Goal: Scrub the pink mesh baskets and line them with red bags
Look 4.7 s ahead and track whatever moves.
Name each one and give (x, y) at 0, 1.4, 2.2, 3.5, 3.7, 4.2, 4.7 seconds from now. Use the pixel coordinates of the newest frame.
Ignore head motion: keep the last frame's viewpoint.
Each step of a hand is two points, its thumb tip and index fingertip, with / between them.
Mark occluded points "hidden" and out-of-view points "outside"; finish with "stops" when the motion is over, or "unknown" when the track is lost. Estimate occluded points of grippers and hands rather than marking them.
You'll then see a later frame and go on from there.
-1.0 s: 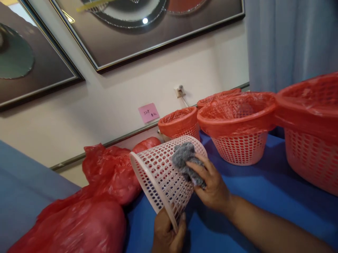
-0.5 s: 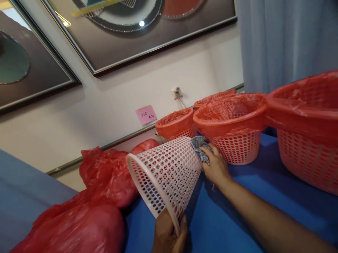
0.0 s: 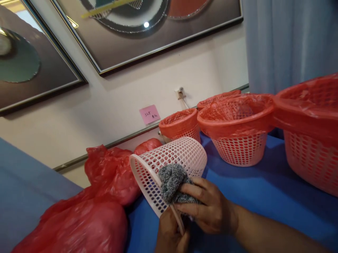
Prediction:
grey scrubbing cloth: (175, 185) (176, 190) (179, 193) (175, 192) (176, 195) (208, 150) (175, 193)
left hand: (186, 222)/(192, 217) (182, 222)/(187, 217) (186, 219)/(191, 211) (163, 211)/(160, 197) unknown
right hand: (195, 209)/(176, 208) (192, 211)/(174, 205) (194, 219)/(175, 211) (192, 213)/(173, 201) (192, 219)/(175, 207) (209, 158)/(206, 144) (188, 223)/(172, 206)

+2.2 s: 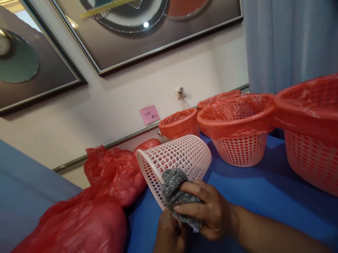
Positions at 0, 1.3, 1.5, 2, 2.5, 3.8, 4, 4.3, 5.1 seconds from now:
pale pink mesh basket: (174, 169) (168, 170) (169, 170) (172, 172) (173, 168) (165, 174) (165, 181) (166, 183) (157, 180)
grey scrubbing cloth: (180, 195) (175, 193) (177, 196) (208, 151) (176, 194) (175, 200) (187, 169) (199, 156) (186, 182)
left hand: (187, 221)/(192, 212) (163, 212)/(160, 198) unknown
right hand: (194, 221)/(175, 212) (192, 214)/(173, 203) (192, 221)/(175, 209) (209, 159)/(207, 144) (189, 224)/(172, 207) (191, 228)/(173, 214) (197, 188)/(185, 170) (204, 168)/(197, 153) (198, 200)/(183, 186)

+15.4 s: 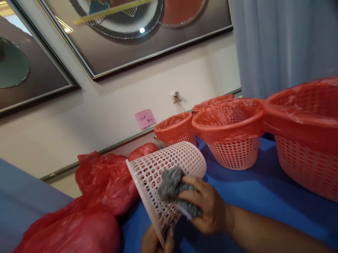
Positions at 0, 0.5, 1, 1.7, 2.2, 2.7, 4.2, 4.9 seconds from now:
pale pink mesh basket: (163, 185) (163, 186) (169, 187) (163, 182) hidden hidden (163, 178) (167, 172)
grey scrubbing cloth: (176, 190) (181, 182) (204, 153) (177, 212) (196, 162) (181, 188) (196, 160) (183, 177)
right hand: (190, 214)/(177, 196) (193, 206)/(180, 186) (205, 163)/(200, 149) (190, 238)/(175, 223) (201, 176)/(194, 159) (194, 209)/(180, 189) (200, 175)/(193, 157) (194, 205)/(180, 184)

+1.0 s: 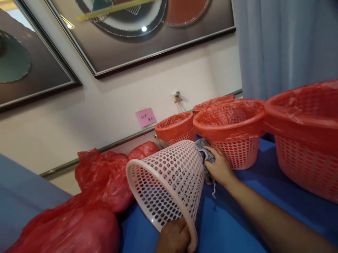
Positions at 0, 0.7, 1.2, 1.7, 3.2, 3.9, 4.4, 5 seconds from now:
pale pink mesh basket: (169, 186) (163, 180) hidden hidden (164, 176) (168, 170) (167, 183) (168, 182)
grey scrubbing cloth: (204, 153) (178, 209) (197, 160) (182, 185) (196, 158) (184, 175) (198, 164) (199, 155)
left hand: (187, 240)/(192, 242) (181, 243)/(173, 214) unknown
right hand: (206, 162)/(201, 148) (191, 234)/(177, 219) (201, 175)/(195, 158) (194, 207)/(181, 186) (200, 174)/(194, 156) (194, 203)/(182, 182) (201, 181)/(194, 164) (200, 169)/(195, 156)

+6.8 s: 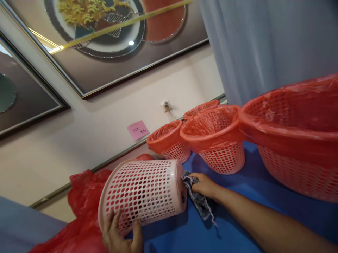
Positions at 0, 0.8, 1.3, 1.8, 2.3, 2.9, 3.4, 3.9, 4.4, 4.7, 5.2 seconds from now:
pale pink mesh basket: (143, 193) (146, 187) (146, 188) (144, 188) stops
grey scrubbing cloth: (196, 195) (184, 174) (182, 176) (185, 179) (188, 183) (197, 208) (196, 212) (186, 188) (185, 190) (184, 189) (181, 172)
left hand: (136, 215)/(123, 204) (160, 174)/(159, 166) (160, 175)/(159, 167) (159, 177)/(159, 169) (159, 177)/(159, 168) (159, 178)/(159, 169) stops
right hand: (194, 190)/(185, 181) (191, 186)/(181, 169) (189, 189)/(180, 173) (188, 188)/(181, 171) (189, 190)/(183, 181) (189, 198)/(185, 192) (190, 204)/(184, 196) (188, 193)/(181, 176) (189, 201)/(181, 183) (187, 202)/(178, 180) (186, 192)/(178, 169)

